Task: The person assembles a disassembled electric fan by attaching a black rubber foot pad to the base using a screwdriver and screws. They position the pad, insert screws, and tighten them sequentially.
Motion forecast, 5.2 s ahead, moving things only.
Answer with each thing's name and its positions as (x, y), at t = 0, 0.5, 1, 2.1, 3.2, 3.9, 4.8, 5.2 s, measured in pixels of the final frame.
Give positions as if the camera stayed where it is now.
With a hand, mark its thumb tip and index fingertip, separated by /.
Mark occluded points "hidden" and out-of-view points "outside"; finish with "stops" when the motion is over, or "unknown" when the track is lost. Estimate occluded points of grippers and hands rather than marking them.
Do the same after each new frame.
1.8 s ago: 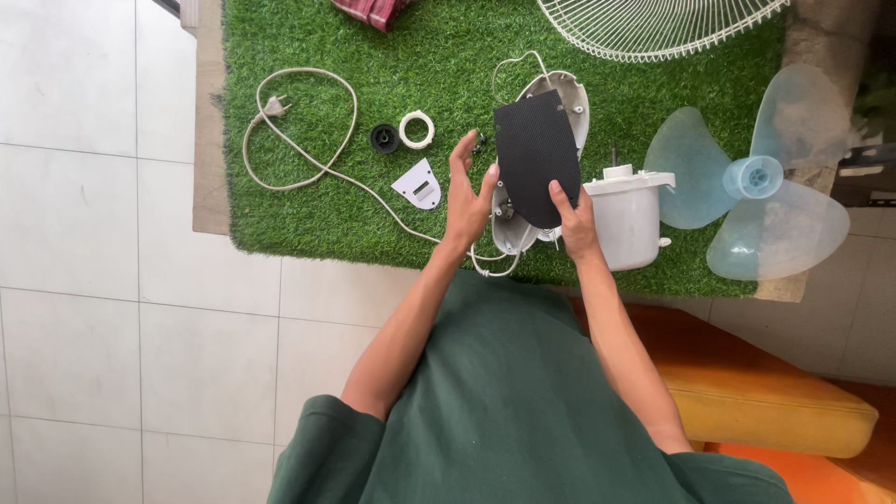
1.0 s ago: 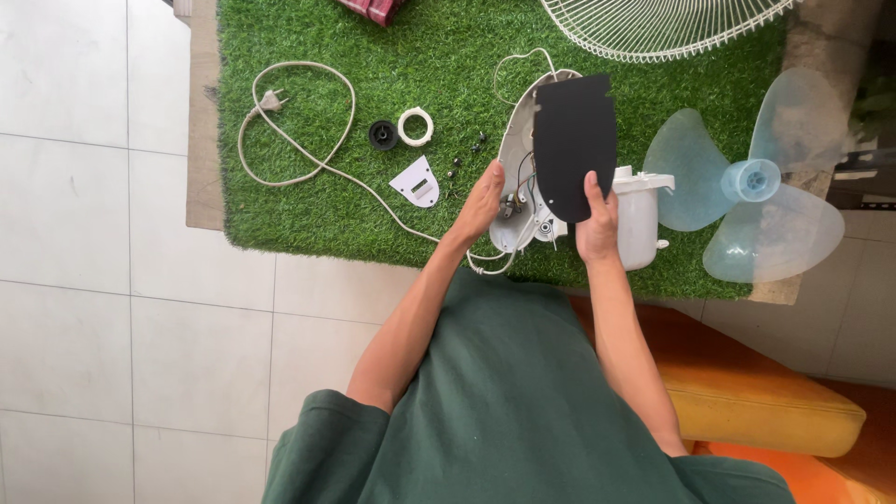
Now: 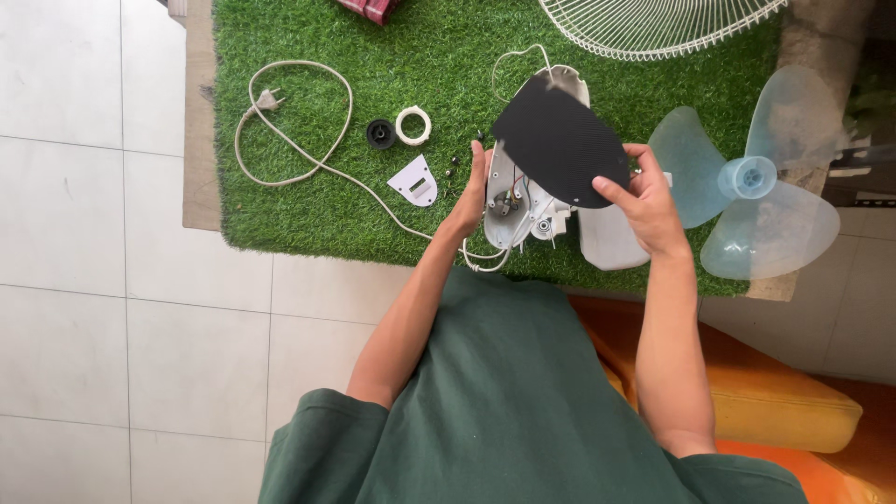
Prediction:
black oval base plate: (560, 141) (566, 173) (548, 153) (541, 135) stops
left hand: (473, 148)/(512, 142) (479, 150)/(513, 148) (520, 170)/(512, 147) (529, 173)/(513, 149) (519, 160)/(513, 158) (518, 161)/(513, 159) (528, 177)/(515, 148) (526, 174)/(518, 153)
right hand: (600, 183)/(614, 153) (601, 131)/(604, 109) (567, 116)/(580, 90) (554, 96)/(573, 65) (561, 137)/(583, 108) stops

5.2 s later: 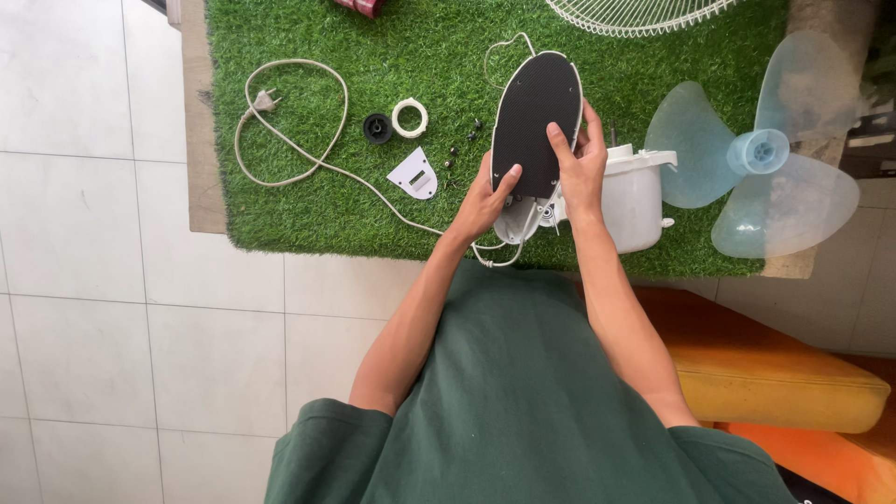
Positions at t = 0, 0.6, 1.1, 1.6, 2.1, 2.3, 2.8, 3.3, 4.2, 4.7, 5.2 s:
screw with small black rubber foot: (449, 164) (449, 164) (449, 164) (449, 164) (445, 165) (443, 165) (439, 166) (440, 165) (503, 148) (577, 175) (563, 183)
left hand: (516, 168)/(509, 147) (517, 172)/(505, 145) (519, 171)/(508, 148) (518, 174)/(502, 144) (516, 181)/(501, 149) (517, 175)/(491, 143) (523, 176)/(499, 145) stops
right hand: (551, 127)/(575, 98) (552, 128)/(573, 101) (550, 127)/(571, 99) (557, 119)/(589, 87) (415, 162)/(410, 152) (437, 161)/(434, 157) (445, 165)/(445, 161) (450, 163)/(449, 162) (509, 157)/(511, 140) (594, 180)/(585, 165) (574, 186)/(568, 179)

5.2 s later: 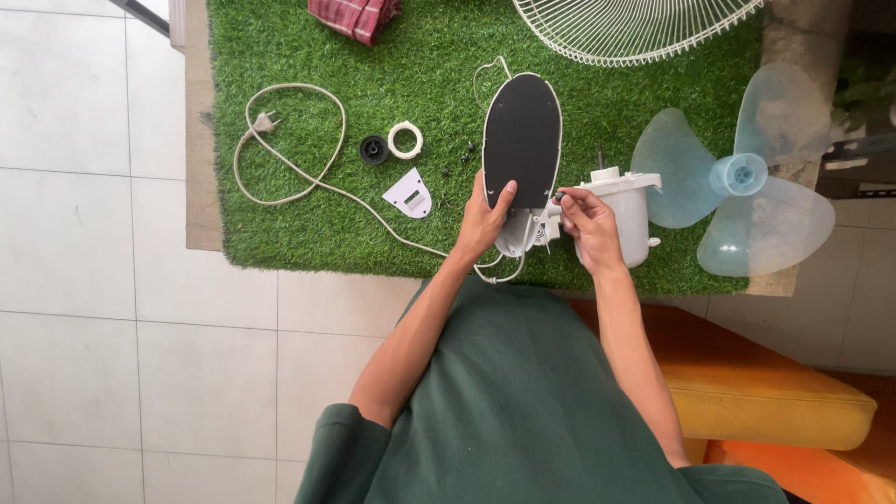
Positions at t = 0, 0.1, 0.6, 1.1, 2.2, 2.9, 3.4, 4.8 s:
black oval base plate: (522, 141) (522, 142) (520, 141) (518, 141) (510, 138) stops
screw with small black rubber foot: (557, 196) (553, 193) (549, 194) (548, 193) (543, 185) stops
right hand: (568, 199)/(562, 192) (563, 199)/(558, 192) (555, 199)/(550, 191) (556, 196)/(558, 189) (547, 187)/(552, 186) (538, 191)/(547, 177) (544, 191)/(549, 174) (545, 187)/(544, 182)

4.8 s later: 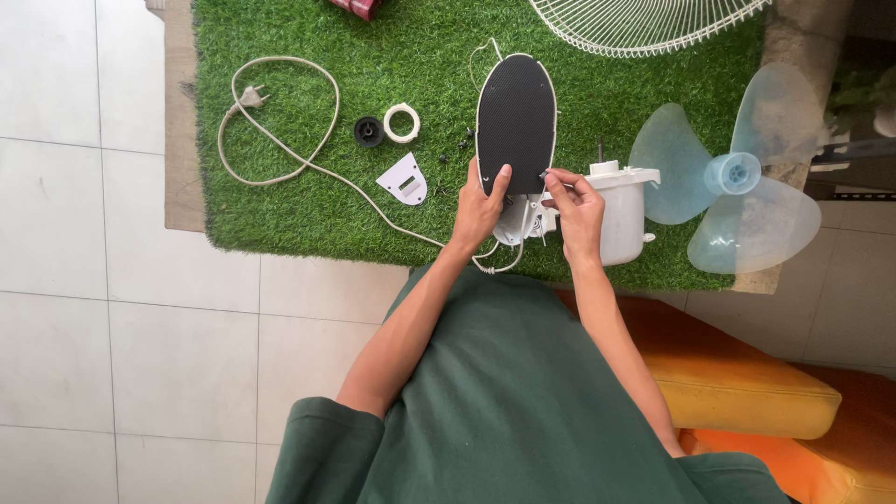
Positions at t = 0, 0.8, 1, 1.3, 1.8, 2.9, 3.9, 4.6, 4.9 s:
left hand: (506, 168)/(493, 153) (506, 169)/(490, 151) (507, 170)/(490, 152) (505, 168)/(489, 151) (506, 168)/(492, 153) (509, 168)/(493, 151) (538, 193)/(539, 172) (540, 184)/(535, 172) (539, 182)/(534, 170)
right hand: (551, 180)/(549, 174) (550, 180)/(552, 174) (545, 178)/(552, 171) (553, 177)/(553, 170) (553, 175)/(554, 169) (548, 177)/(553, 171) (543, 180)/(546, 180) (548, 177)/(541, 174) (561, 175)/(562, 161)

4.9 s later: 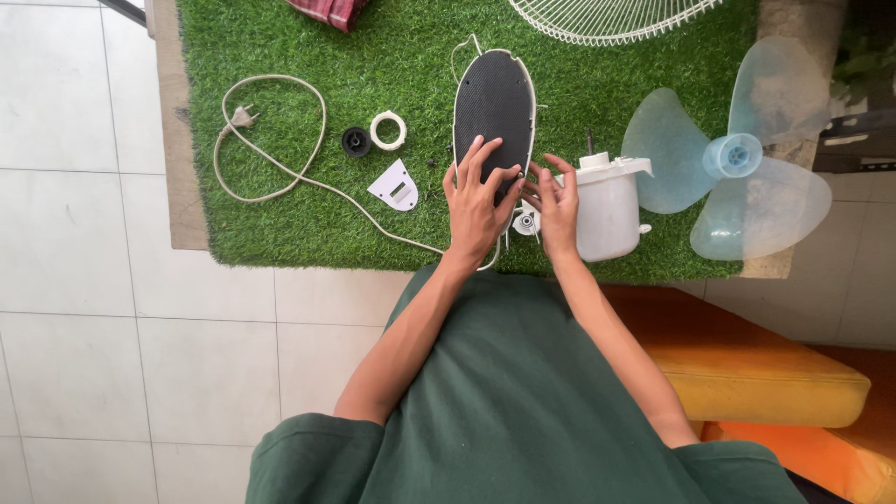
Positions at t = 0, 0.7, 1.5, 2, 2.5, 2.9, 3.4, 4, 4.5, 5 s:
green-handled screwdriver: hidden hidden (555, 161) (594, 172) (581, 176) (579, 178) (560, 185) (562, 174) stops
right hand: (546, 173)/(548, 159) (507, 166)/(506, 146) (543, 163)/(568, 145) (596, 176)/(638, 150) (580, 182)/(619, 155) (576, 187)/(612, 160) (550, 188)/(588, 172) (582, 188)/(571, 154) (634, 184)/(594, 143) (581, 185)/(592, 150)

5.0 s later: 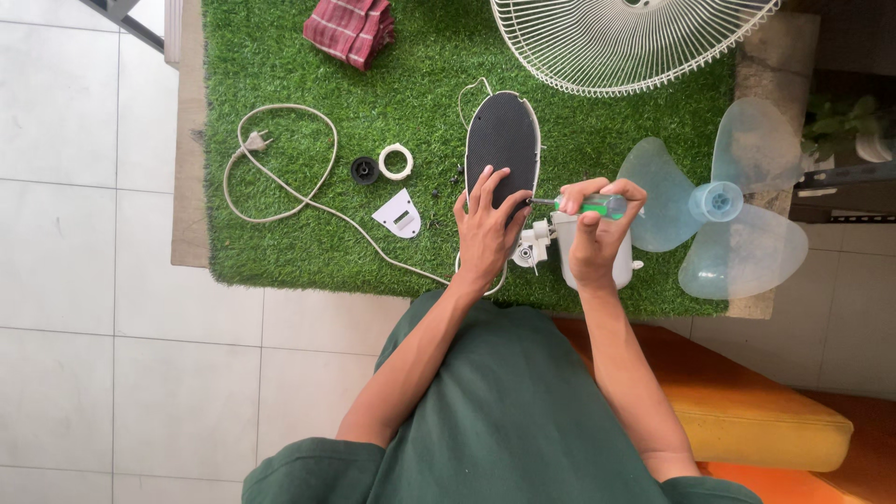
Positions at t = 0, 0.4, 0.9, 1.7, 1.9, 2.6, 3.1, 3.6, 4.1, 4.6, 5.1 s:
right hand: (590, 218)/(599, 186) (601, 223)/(579, 192) (582, 214)/(603, 181) (590, 207)/(609, 176) (618, 207)/(607, 172) (642, 204)/(603, 173) (619, 195)/(599, 169) (605, 215)/(591, 185) (611, 222)/(581, 196) (579, 227)/(596, 195) (578, 223)/(587, 194)

